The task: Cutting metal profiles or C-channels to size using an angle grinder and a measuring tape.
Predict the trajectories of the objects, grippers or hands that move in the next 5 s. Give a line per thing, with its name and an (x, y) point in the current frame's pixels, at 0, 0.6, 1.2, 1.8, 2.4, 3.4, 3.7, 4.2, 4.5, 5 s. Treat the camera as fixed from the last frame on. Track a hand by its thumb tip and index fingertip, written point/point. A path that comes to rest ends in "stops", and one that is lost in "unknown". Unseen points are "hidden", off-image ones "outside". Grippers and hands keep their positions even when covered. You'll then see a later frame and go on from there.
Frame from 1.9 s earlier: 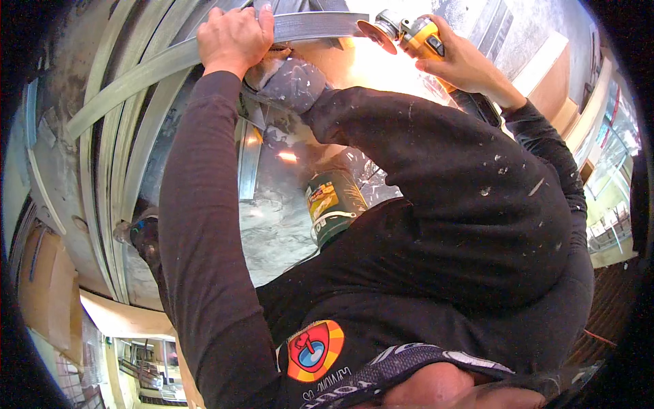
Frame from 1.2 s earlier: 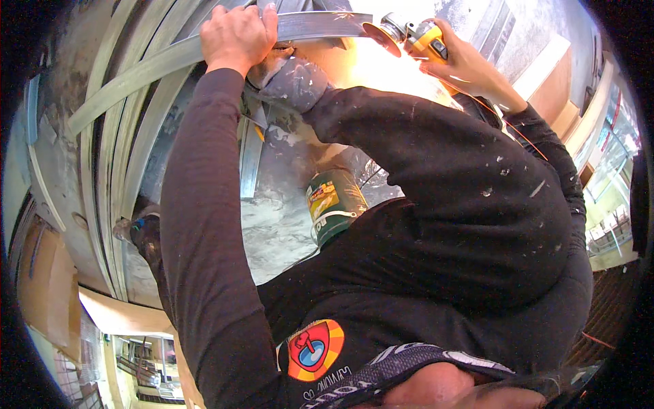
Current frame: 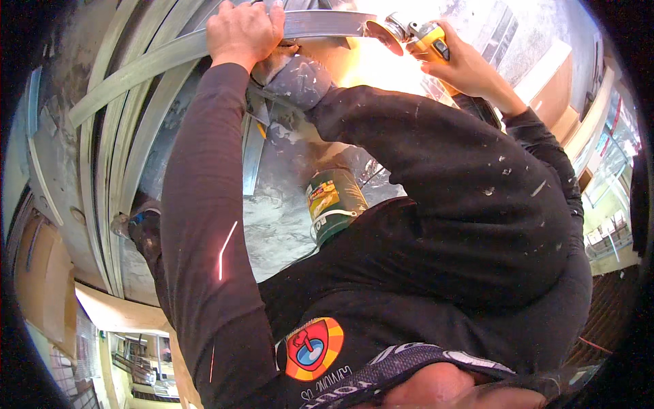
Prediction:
yellow and black angle grinder: (433, 48) (432, 47) (431, 43) (428, 41) stops
right hand: (425, 65)/(428, 21) (422, 62)/(428, 19) (422, 59)/(427, 16) (419, 59)/(423, 15) (418, 54)/(423, 12) stops

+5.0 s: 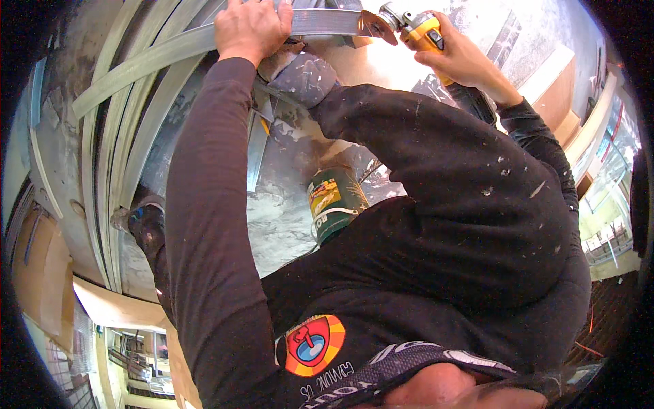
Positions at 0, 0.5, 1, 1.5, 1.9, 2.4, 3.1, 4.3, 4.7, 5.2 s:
yellow and black angle grinder: (429, 39) (428, 33) (424, 30) (420, 30) (422, 26) (447, 28) (439, 36) (427, 24) (417, 18) (421, 28)
long galvanized metal profile: (231, 33) (232, 32) (232, 32) (230, 35) (233, 32) (231, 41) (229, 49) (183, 46) (187, 44) (194, 50)
left hand: (284, 5)/(265, 17) (282, 5)/(266, 16) (283, 4)/(264, 17) (284, 4)/(264, 18) (288, 3)/(267, 13) (307, 34)/(279, 9) (304, 27)/outside (213, 46)/(216, 13) (218, 36)/(225, 9) (222, 27)/(227, 2)
right hand: (420, 55)/(426, 15) (420, 47)/(427, 12) (419, 45)/(424, 9) (416, 45)/(426, 5) (414, 38)/(420, 1) (429, 15)/outside (424, 35)/(438, 8) (412, 25)/outside (400, 20)/outside (405, 28)/outside

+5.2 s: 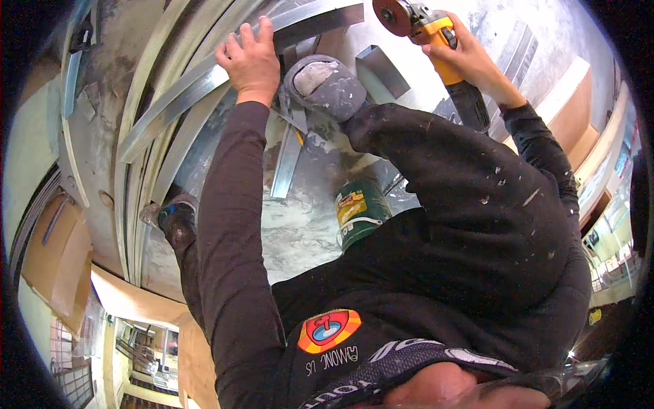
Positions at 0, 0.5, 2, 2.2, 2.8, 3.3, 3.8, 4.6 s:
yellow and black angle grinder: (441, 48) (439, 48) (442, 56) (444, 56) (446, 54) (445, 50) (405, 18) (357, 2)
long galvanized metal profile: (233, 61) (232, 64) (248, 85) (248, 87) (243, 91) (266, 90) (272, 92) (279, 107)
left hand: (259, 42)/(263, 19) (258, 44)/(263, 21) (270, 83)/(270, 48) (272, 84)/(267, 52) (250, 103)/(233, 88) (279, 109)/(241, 89) (287, 92)/(248, 83) (294, 101)/(264, 108)
right hand: (427, 48)/(430, 16) (424, 48)/(427, 17) (424, 52)/(432, 22) (429, 50)/(437, 24) (430, 47)/(441, 22) (430, 44)/(439, 22) (387, 15)/outside (335, 9)/outside

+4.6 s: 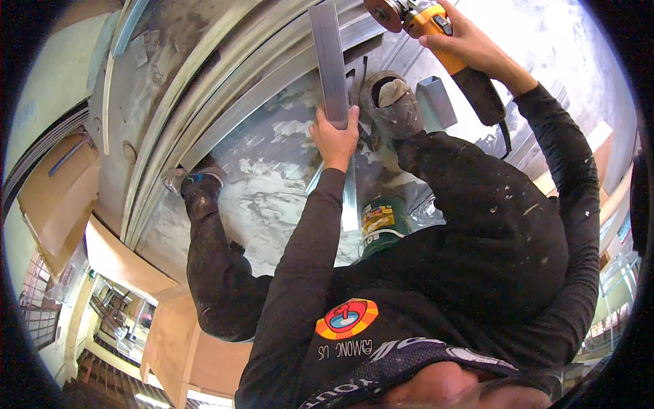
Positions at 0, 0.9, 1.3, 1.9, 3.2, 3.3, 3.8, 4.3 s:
yellow and black angle grinder: (440, 39) (418, 32) (418, 34) (415, 36) (416, 30) (415, 29) (413, 24) (408, 21)
long galvanized metal profile: (337, 110) (342, 104) stops
left hand: (354, 108)/(322, 107) (353, 96)/(333, 107) (354, 95)/(336, 108) (353, 96)/(334, 108) (355, 94)/(329, 104) stops
right hand: (425, 40)/(431, 10) (391, 32)/outside (392, 34)/outside (389, 34)/outside (391, 31)/outside (392, 29)/outside (381, 22)/outside (383, 23)/outside

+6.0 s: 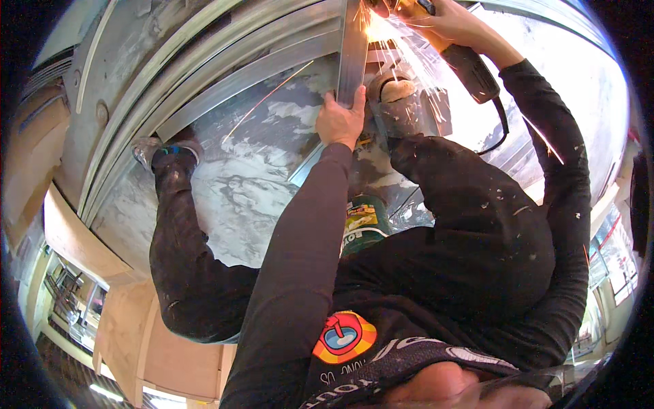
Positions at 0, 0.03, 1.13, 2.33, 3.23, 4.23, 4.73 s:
yellow and black angle grinder: (437, 29) (431, 29) (432, 28) (421, 23) (435, 21) (429, 25) (434, 24)
right hand: (406, 22)/outside (404, 21)/outside (402, 18)/outside (398, 13)/outside (401, 9)/outside (400, 14)/outside (405, 14)/outside

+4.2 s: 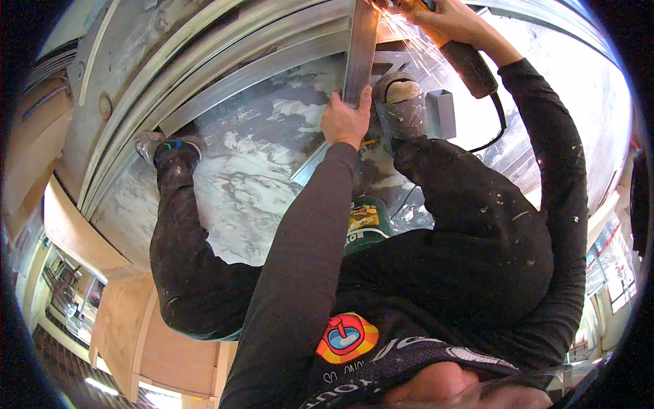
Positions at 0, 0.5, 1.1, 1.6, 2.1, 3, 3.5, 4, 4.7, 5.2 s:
yellow and black angle grinder: (439, 28) (445, 28) (443, 35) (434, 26) (456, 62) (471, 83) (443, 61) (438, 52) (437, 46) (437, 44)
left hand: (369, 89)/(338, 96) (374, 87)/(339, 94) (371, 89)/(341, 96) (367, 88)/(337, 96) (365, 101)/(329, 87) (363, 97)/(325, 91) stops
right hand: (412, 15)/outside (417, 16)/outside (419, 30)/outside (404, 16)/outside (443, 63)/(454, 31) (459, 84)/(473, 54) (436, 69)/(445, 29) (439, 64)/(445, 23) (441, 59)/(443, 19) (441, 60)/(442, 17)

